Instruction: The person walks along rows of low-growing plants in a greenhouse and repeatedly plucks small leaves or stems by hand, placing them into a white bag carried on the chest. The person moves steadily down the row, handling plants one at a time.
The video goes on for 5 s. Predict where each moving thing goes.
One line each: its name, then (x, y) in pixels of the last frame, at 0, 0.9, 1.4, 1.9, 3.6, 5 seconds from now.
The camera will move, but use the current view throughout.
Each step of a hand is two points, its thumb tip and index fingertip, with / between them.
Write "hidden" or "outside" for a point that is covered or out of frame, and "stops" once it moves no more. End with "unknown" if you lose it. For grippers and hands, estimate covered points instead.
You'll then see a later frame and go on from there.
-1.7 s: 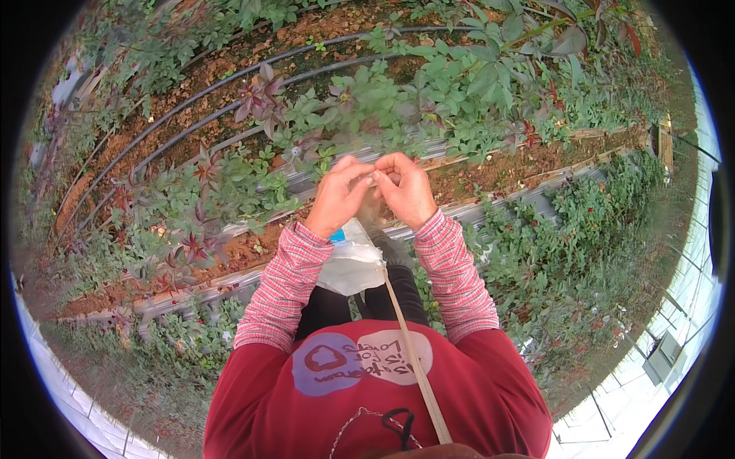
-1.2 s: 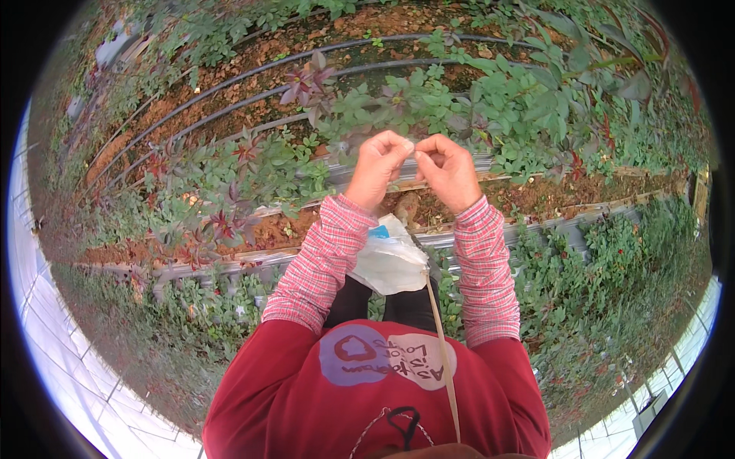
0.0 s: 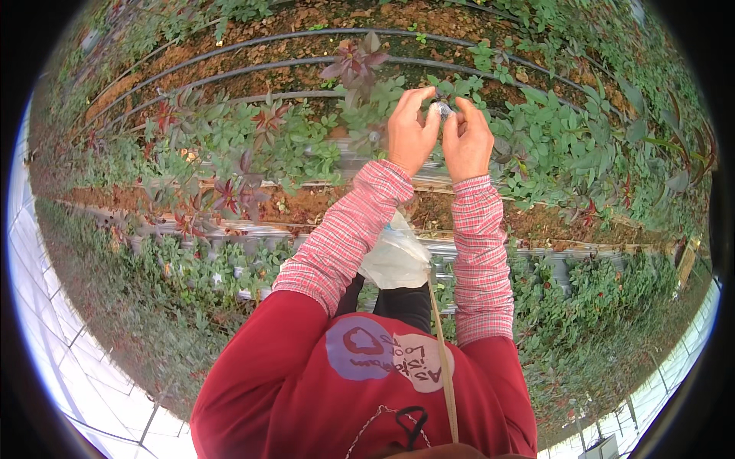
small white mesh bud sleeve: (442, 109) (452, 105) (463, 108) (487, 96) (481, 98) hidden
left hand: (435, 108)/(432, 93) (447, 98)/(451, 106) (455, 102)/(456, 98) (464, 114)/(460, 108) (469, 114)/(463, 110) (508, 213)/(510, 220)
right hand: (453, 114)/(459, 101) (464, 102)/(459, 101) (460, 106)/(461, 96) (485, 97)/(479, 94) (480, 107)/(477, 104) (484, 260)/(486, 251)

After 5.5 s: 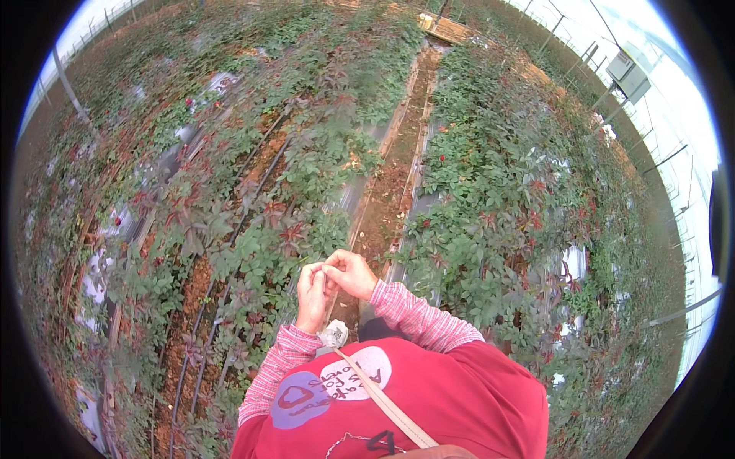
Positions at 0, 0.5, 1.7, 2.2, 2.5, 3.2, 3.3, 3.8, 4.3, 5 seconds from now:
small white mesh bud sleeve: hidden (384, 185) (375, 96) (371, 98) (362, 101) (358, 108) (347, 109) (291, 147) (282, 146) (281, 142)
left hand: (320, 269)/(326, 266) (382, 188)/(386, 186) (376, 94)/(377, 101) (367, 95)/(369, 100) (362, 97)/(363, 102) (358, 109)/(358, 114) (347, 110)/(348, 115) (291, 149)/(285, 149) stops
right hand: (324, 268)/(326, 269) (386, 187)/(385, 179) (378, 96)/(377, 98) (368, 96)/(369, 97) (360, 103)/(361, 104) (356, 108)/(356, 106) (347, 107)/(345, 105) (292, 143)/(285, 145) (282, 142)/(280, 145) (280, 139)/(277, 143)

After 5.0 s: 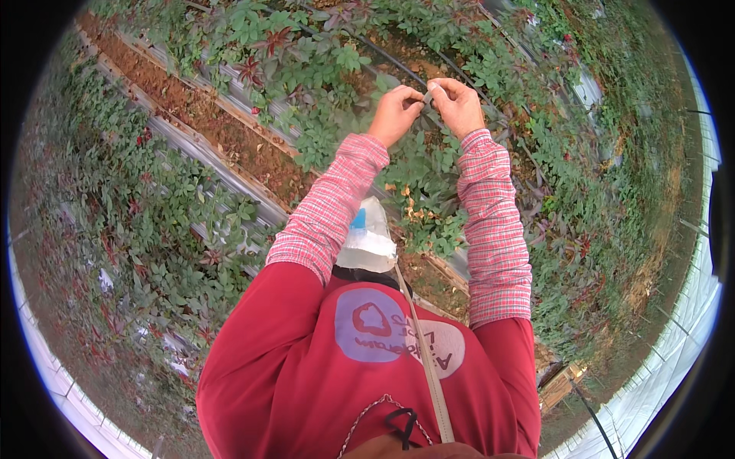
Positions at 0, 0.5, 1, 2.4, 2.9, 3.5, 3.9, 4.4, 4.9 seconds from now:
small white mesh bud sleeve: (431, 92) (437, 86) (436, 84) (436, 83) (445, 89) hidden hidden hidden hidden
white bag with blue print: (369, 238) (369, 238) (369, 238) (369, 238) (369, 238) (344, 230) (365, 224) (406, 244) (427, 248)
left hand: (421, 105)/(421, 99) (425, 103)/(425, 97) (422, 102)/(424, 97) (426, 100)/(427, 93) (425, 101)/(426, 87) (355, 254)/(355, 254) (376, 268)/(390, 254) (416, 271)/(412, 266) (439, 279)/(433, 275)
right hand: (432, 87)/(430, 84) (428, 94)/(429, 94) (435, 94)/(439, 97) (438, 94)/(440, 96) (432, 92)/(438, 89) (379, 272)/(384, 272) (411, 286)/(416, 279) (431, 316)/(433, 306) (450, 324)/(451, 314)

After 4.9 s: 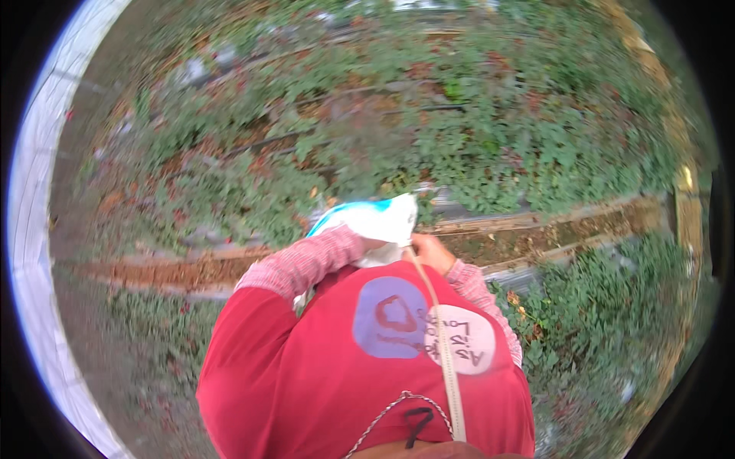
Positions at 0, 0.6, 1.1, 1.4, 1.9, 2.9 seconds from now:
white bag with blue print: (373, 224) (354, 209) (356, 221) (356, 229) (365, 236) (338, 250)
left hand: (390, 235)/(390, 237) (379, 222)/(378, 227) (376, 236)/(376, 242) (386, 245)/(385, 252) (391, 248)/(390, 257) (341, 202)/(338, 226)
right hand: (397, 256)/(397, 248) (382, 244)/(388, 238) (384, 255)/(391, 247) (392, 257)/(395, 254) (401, 262)/(399, 256) (365, 196)/(362, 192)

